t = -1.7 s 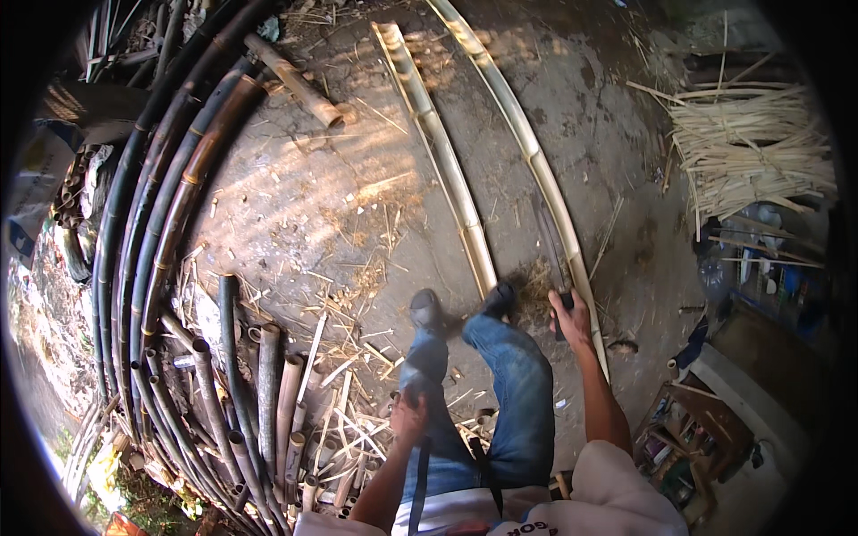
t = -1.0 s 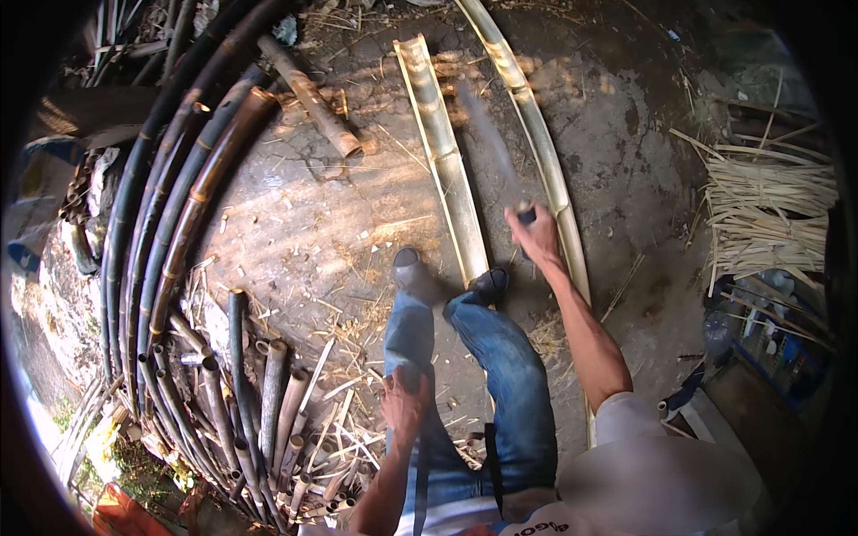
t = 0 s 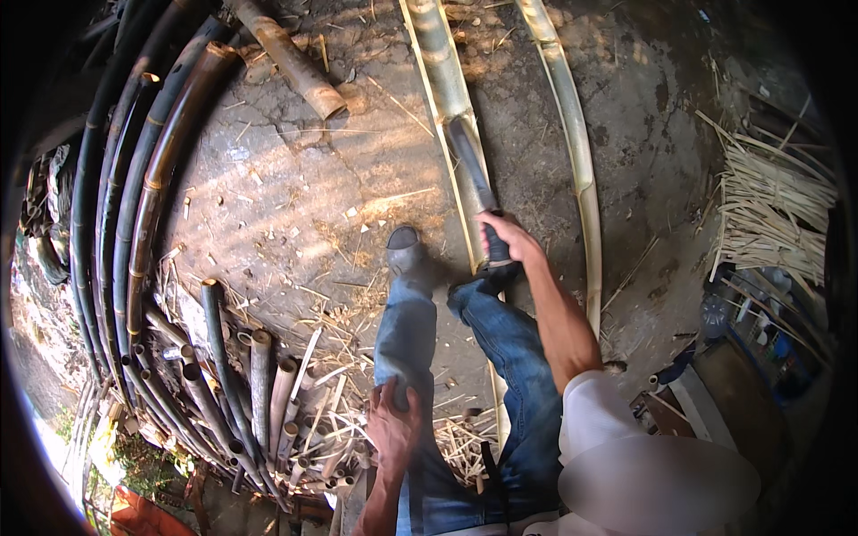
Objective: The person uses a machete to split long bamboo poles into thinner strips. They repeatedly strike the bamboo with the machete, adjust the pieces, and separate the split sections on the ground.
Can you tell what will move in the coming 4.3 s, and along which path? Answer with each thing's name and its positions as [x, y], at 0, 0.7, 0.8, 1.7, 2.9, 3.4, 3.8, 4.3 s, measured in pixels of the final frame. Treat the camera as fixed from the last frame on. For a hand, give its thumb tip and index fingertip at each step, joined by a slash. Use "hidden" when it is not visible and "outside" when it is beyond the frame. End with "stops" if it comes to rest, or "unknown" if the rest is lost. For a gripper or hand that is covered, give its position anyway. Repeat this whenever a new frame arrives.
machete with black handle: [477, 177] [492, 175] [519, 160] [468, 177] [514, 60] [451, 13] outside outside
left hand: [413, 393]/[395, 382] [413, 392]/[396, 381] [412, 393]/[396, 381] [407, 388]/[392, 376] [375, 315]/[322, 294] [353, 288]/[326, 268] [344, 285]/[322, 273] [342, 268]/[324, 257]
right hand: [478, 215]/[485, 227] [489, 207]/[503, 198] [501, 175]/[514, 170] [471, 212]/[486, 207] [528, 107]/[543, 120] [452, 38]/[464, 49] outside outside

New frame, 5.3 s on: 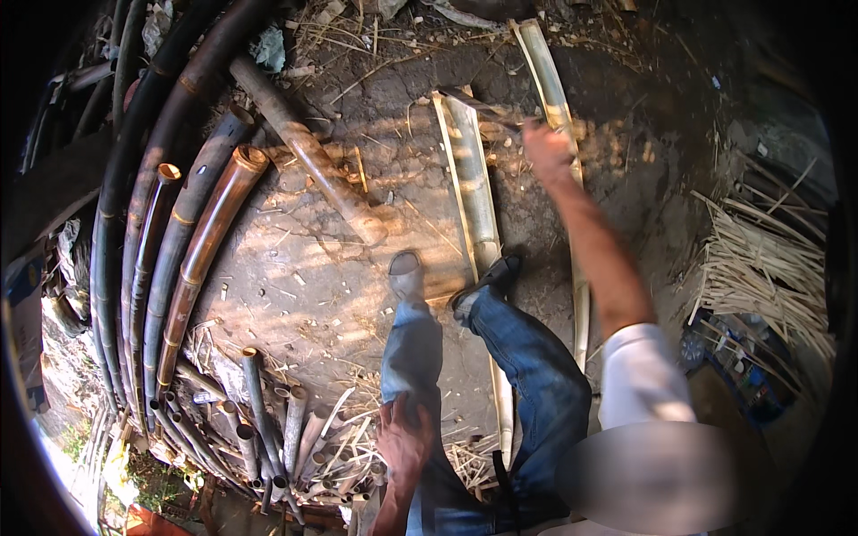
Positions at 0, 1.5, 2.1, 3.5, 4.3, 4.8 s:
machete with black handle: [493, 113] [738, 166] [663, 169] [580, 235] [671, 197] [628, 154]
left hand: [420, 411]/[403, 397] [511, 413]/[492, 406] [520, 411]/[504, 406] [522, 408]/[503, 403] [494, 401]/[477, 393] [511, 380]/[491, 375]
right hand: [536, 145]/[539, 131] [693, 198]/[694, 193] [644, 220]/[648, 216] [574, 250]/[586, 243] [643, 240]/[649, 234] [635, 189]/[633, 199]

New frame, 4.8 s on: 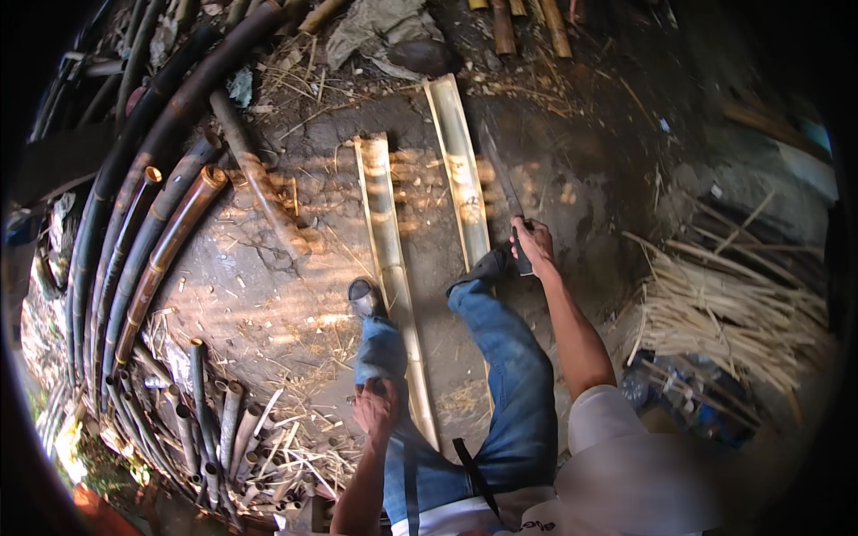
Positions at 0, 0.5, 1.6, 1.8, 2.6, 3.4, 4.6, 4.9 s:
machete with black handle: [508, 190] [532, 213] [539, 369] [605, 322] [478, 208] [470, 164] [517, 124] [450, 176]
left hand: [389, 384]/[375, 379] [410, 386]/[383, 378] [266, 323]/[267, 318] [256, 313]/[265, 303] [356, 382]/[339, 367] [376, 389]/[361, 375] stops
right hand: [513, 221]/[514, 231] [536, 238]/[541, 246] [528, 399]/[524, 413] [595, 351]/[592, 368] [487, 249]/[496, 257] [477, 198]/[486, 197] [483, 166]/[493, 166] [445, 201]/[448, 207]

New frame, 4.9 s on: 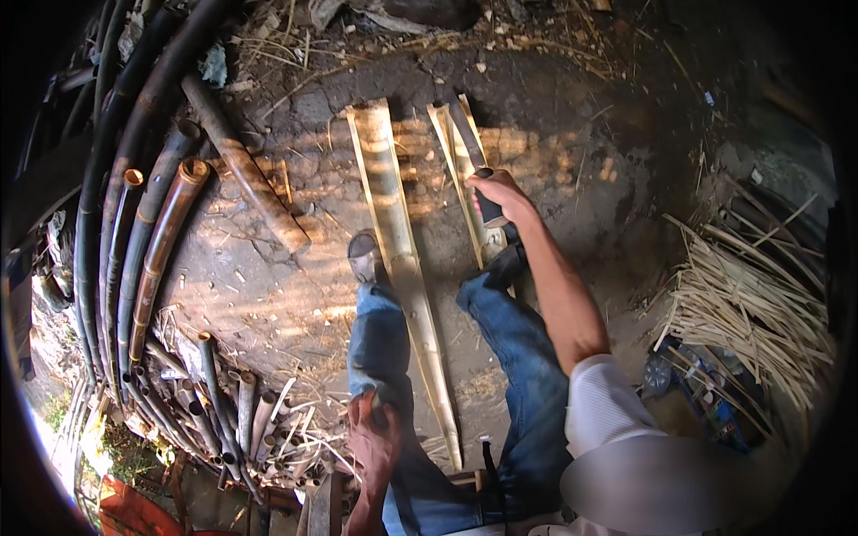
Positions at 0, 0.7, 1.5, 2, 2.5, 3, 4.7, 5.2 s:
machete with black handle: [473, 150] [471, 174] [484, 150] [481, 138] [490, 95] [492, 135] outside [654, 502]
right hand: [467, 182]/[471, 189] [472, 200]/[487, 192] [472, 177]/[472, 184] [471, 191]/[476, 190] [460, 163]/[475, 159] [519, 182]/[532, 170] outside [604, 525]/[597, 521]

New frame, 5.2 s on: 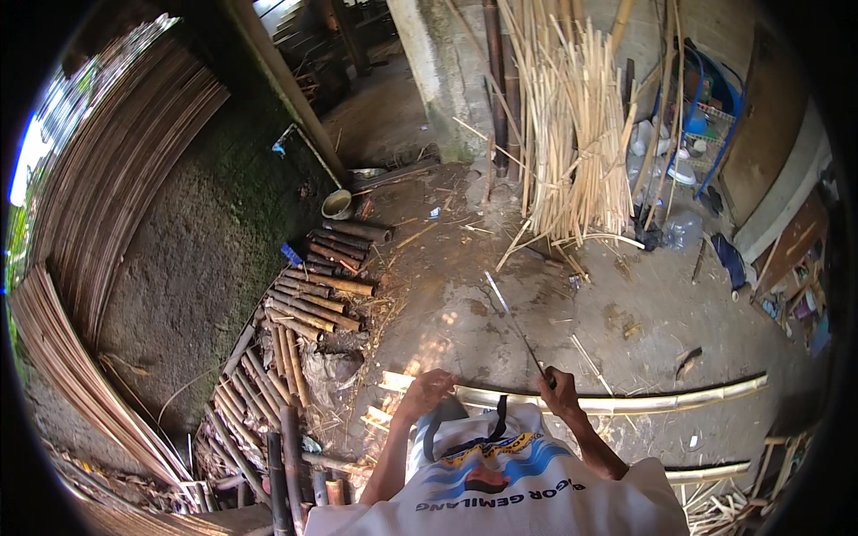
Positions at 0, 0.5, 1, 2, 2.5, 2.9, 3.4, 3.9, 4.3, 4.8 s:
machete with black handle: [520, 335] [587, 352] [606, 353] [644, 355] [695, 283] [711, 270] [731, 302] [731, 292] [711, 319] [697, 317]
wooden club mallet: [689, 363] [689, 363] [689, 363] [689, 363] [689, 363] [689, 363] [689, 363] [689, 363] [689, 363] [679, 378]
left hand: [451, 384]/[454, 381] [461, 367]/[457, 368] [438, 366]/[435, 365] [611, 333]/[610, 334] [678, 294]/[669, 301] [709, 292]/[704, 298] [726, 310]/[730, 300] [728, 319]/[734, 317] [710, 327]/[712, 322] [700, 311]/[696, 308]
right hand: [536, 380]/[542, 386] [579, 386]/[574, 395] [536, 507]/[522, 504] [624, 368]/[632, 381] [691, 317]/[696, 320] [709, 304]/[712, 310] [729, 317]/[731, 325] [739, 310]/[736, 318] [700, 372]/[693, 376] [679, 382]/[672, 377]

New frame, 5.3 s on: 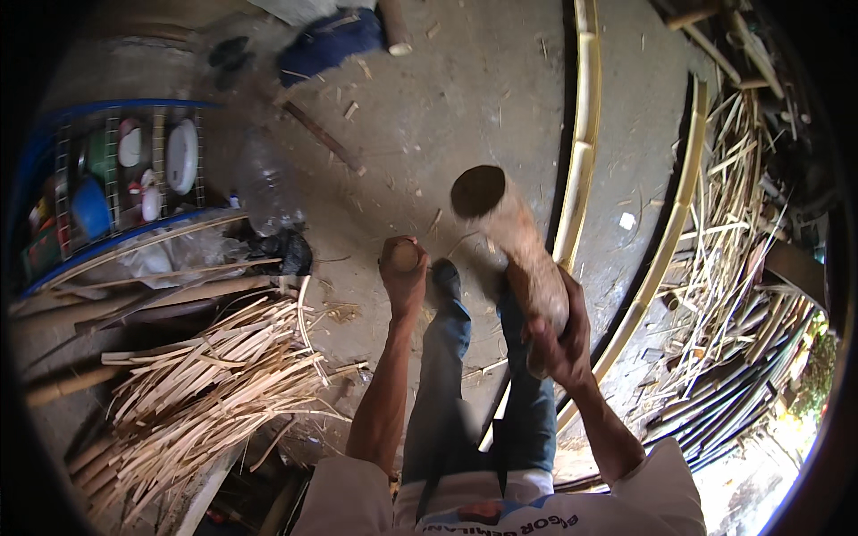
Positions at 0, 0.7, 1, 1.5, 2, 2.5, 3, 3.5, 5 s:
machete with black handle: [404, 253] [245, 265] [263, 250] [260, 275] [246, 279] [256, 354] [398, 338] [638, 468] [433, 493]
wooden club mallet: [520, 255] [280, 477] [341, 500] hidden [321, 433] [523, 307] [339, 296] [339, 296] hidden
left hand: [421, 249]/[412, 242] [304, 288]/[260, 251] [272, 239]/[232, 226] [277, 265]/[244, 246] [293, 260]/[265, 247] [194, 377]/[193, 365] [284, 373]/[297, 355] [338, 382]/[339, 363] [512, 468]/[517, 455]
right hand: [531, 318]/[553, 269] outside/[424, 494] outside/[427, 498] outside [402, 502]/[464, 447] [518, 321]/[541, 321] [332, 403]/[335, 357] [554, 496]/[558, 474] [425, 492]/[418, 487]

